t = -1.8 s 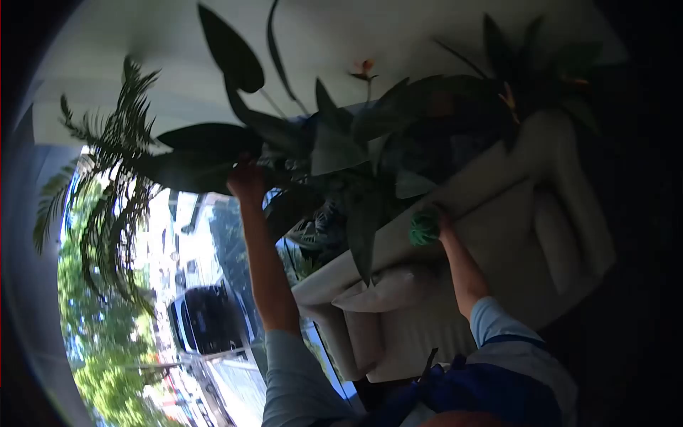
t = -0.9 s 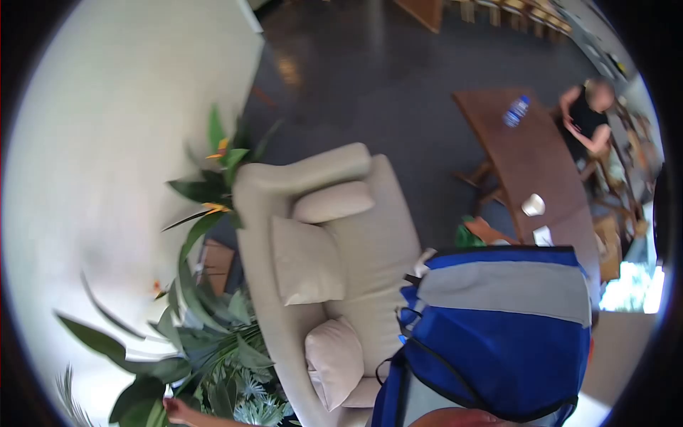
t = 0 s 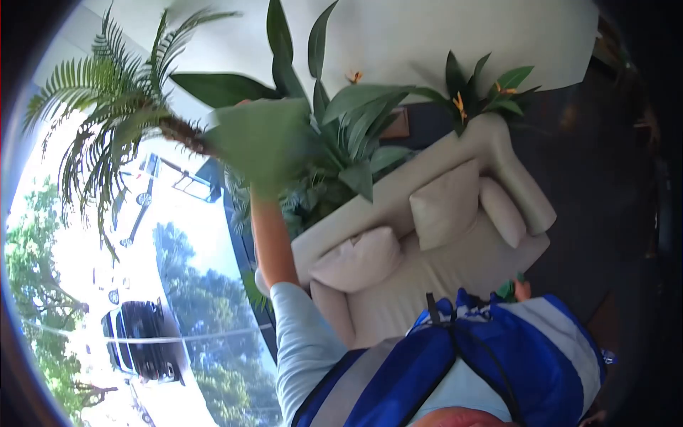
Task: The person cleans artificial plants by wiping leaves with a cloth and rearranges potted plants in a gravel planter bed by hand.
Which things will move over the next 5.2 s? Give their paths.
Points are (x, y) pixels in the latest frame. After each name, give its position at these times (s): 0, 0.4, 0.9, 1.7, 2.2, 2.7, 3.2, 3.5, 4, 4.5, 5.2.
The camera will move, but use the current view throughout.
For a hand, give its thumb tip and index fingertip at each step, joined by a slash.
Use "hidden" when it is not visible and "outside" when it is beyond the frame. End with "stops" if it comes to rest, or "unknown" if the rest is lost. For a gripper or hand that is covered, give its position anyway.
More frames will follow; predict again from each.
large artificial green leaf: (261, 139) (375, 181) (486, 222) (486, 237) (516, 219) (528, 230) (489, 235) (504, 254) (465, 268) (384, 327) (396, 333)
green cleaning cloth: (508, 289) (447, 265) (464, 290) (533, 250) (505, 279) (506, 287) (508, 284) (489, 311) (457, 326) (503, 305) (488, 318)
left hand: (268, 107)/(264, 103) (352, 195)/(335, 199) (400, 303)/(400, 289) (462, 264)/(482, 248) (479, 259)/(511, 244) (494, 278)/(519, 242) (453, 280)/(465, 265) (480, 279)/(492, 273) (438, 288)/(453, 278) (353, 330)/(383, 299) (345, 326)/(357, 306)
right hand: (504, 249)/(509, 252) (448, 237)/(426, 230) (461, 254)/(460, 239) (563, 237)/(556, 221) (497, 305)/(502, 284) (501, 306)/(505, 283) (505, 291)/(511, 275) (483, 314)/(486, 301) (466, 305)/(456, 293) (522, 289)/(508, 284) (511, 304)/(493, 297)

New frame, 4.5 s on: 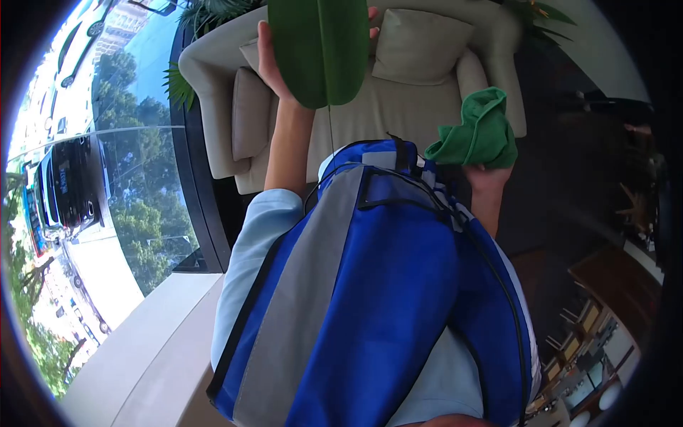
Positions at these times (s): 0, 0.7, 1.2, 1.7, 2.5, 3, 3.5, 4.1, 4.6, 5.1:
large artificial green leaf: (318, 37) (332, 62) (278, 79) (252, 15) outside outside (367, 51) (394, 53) (401, 66) (383, 73)
green cleaning cloth: (478, 133) (459, 129) (482, 149) (445, 90) outside (381, 49) (458, 97) (445, 112) (426, 122) (430, 109)
left hand: (269, 21)/outside (260, 17)/outside (207, 51)/(240, 1) (226, 56)/(265, 10) (384, 11)/(421, 3) outside (307, 38)/(350, 24) (377, 54)/(384, 46) (385, 87)/(387, 86) (377, 91)/(380, 89)
right hand: (508, 129)/(495, 109) (498, 126)/(478, 101) (515, 142)/(502, 116) (474, 80)/(452, 65) (433, 4)/outside (369, 81)/(383, 57) (470, 86)/(465, 67) (437, 106)/(438, 89) (415, 99)/(437, 70) (428, 74)/(448, 53)

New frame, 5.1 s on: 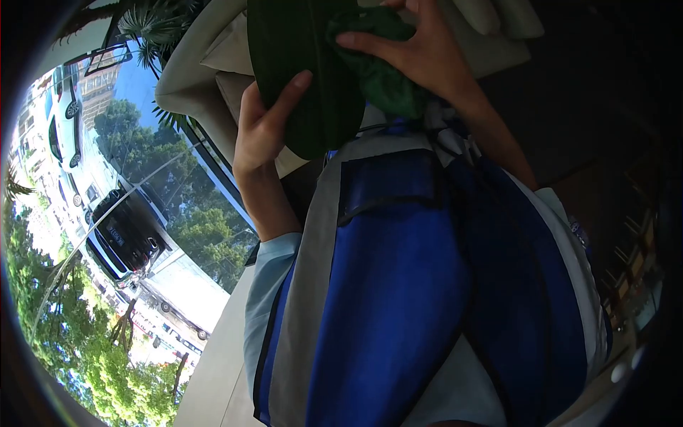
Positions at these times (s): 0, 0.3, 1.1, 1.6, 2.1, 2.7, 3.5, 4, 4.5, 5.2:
large artificial green leaf: (304, 48) (296, 67) (280, 47) (269, 38) (240, 47) (247, 22) (153, 5) (179, 23) (228, 59) (192, 44)
green cleaning cloth: (382, 62) (365, 88) (334, 94) (335, 94) (356, 87) (327, 68) (202, 30) (200, 45) (194, 11) (147, 3)
left hand: (305, 75)/(313, 66) (281, 56)/(284, 42) (276, 72)/(296, 57) (265, 60)/(273, 44) (243, 76)/(242, 56) (273, 85)/(275, 57) (157, 85)/(183, 26) (133, 75)/(163, 20) (153, 67)/(193, 7) (123, 90)/(171, 8)
right hand: (358, 21)/outside (347, 84)/(339, 61) (332, 106)/(320, 92) (330, 101)/(318, 89) (349, 89)/(339, 74) (307, 41)/(297, 16) (217, 65)/(182, 24) (234, 80)/(181, 84) (238, 37)/(185, 42) (208, 40)/(135, 56)

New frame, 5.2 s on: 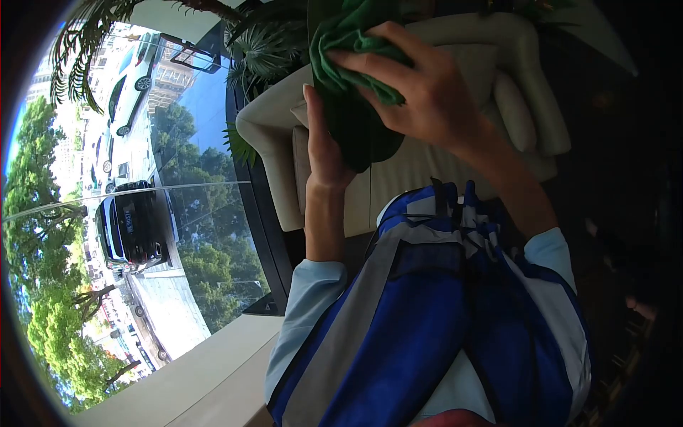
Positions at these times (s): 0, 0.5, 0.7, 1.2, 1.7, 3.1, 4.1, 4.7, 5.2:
large artificial green leaf: (357, 96) (346, 39) (340, 29) (352, 93) (374, 74) (380, 113) (388, 115) (475, 93) (434, 113)
green cleaning cloth: (352, 51) (357, 99) (352, 81) (367, 145) (382, 121) (398, 124) (410, 77) (457, 43) (423, 37)
left hand: (291, 92)/(357, 64) (277, 118)/(338, 78) (293, 126)/(344, 87) (298, 153)/(344, 129) (333, 149)/(363, 124) (367, 159)/(369, 129) (416, 131)/(376, 61) (491, 104)/(453, 47) (441, 74)/(401, 33)
right hand: (369, 100)/(335, 78) (360, 141)/(324, 119) (362, 123)/(329, 92) (372, 179)/(348, 160) (375, 149)/(361, 123) (389, 146)/(386, 121) (396, 92)/(412, 33) (445, 32)/(436, 21) (416, 53)/(401, 9)

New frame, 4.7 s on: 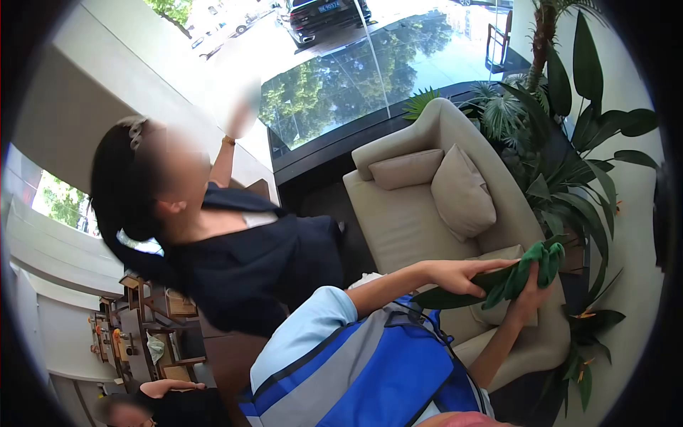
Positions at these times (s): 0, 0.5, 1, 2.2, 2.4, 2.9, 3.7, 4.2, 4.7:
large artificial green leaf: (486, 284) (461, 247) (468, 211) (466, 231) (456, 227) (468, 238) (460, 233) (480, 228) (488, 208)
green cleaning cloth: (528, 272) (520, 235) (524, 218) (539, 196) (521, 206) (544, 204) (533, 205) (552, 226) (532, 224)
left hand: (479, 298)/(518, 262) (489, 247)/(515, 213) (486, 215)/(513, 192) (502, 207)/(518, 172) (491, 207)/(514, 167) (501, 216)/(522, 189) (494, 213)/(516, 179) (480, 232)/(498, 222) (475, 218)/(489, 212)
right hand: (534, 260)/(544, 253) (505, 230)/(541, 216) (509, 210)/(542, 203) (527, 184)/(539, 171) (506, 203)/(525, 187) (535, 191)/(542, 179) (529, 190)/(536, 180) (569, 212)/(571, 193) (534, 215)/(545, 203)

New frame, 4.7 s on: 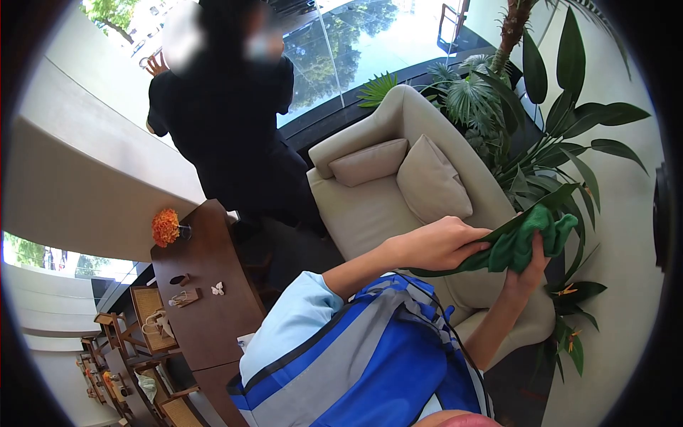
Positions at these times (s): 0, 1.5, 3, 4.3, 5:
large artificial green leaf: (496, 237) (470, 207) (533, 361) (511, 414) (484, 422)
green cleaning cloth: (530, 238) (488, 208) (526, 405) outside outside
left hand: (484, 249)/(496, 239) (454, 214)/(462, 200) (523, 364)/(527, 364) outside/(511, 411) outside/(490, 416)
right hand: (534, 231)/(541, 215) (470, 218)/(487, 199) (529, 409)/(534, 399) outside outside

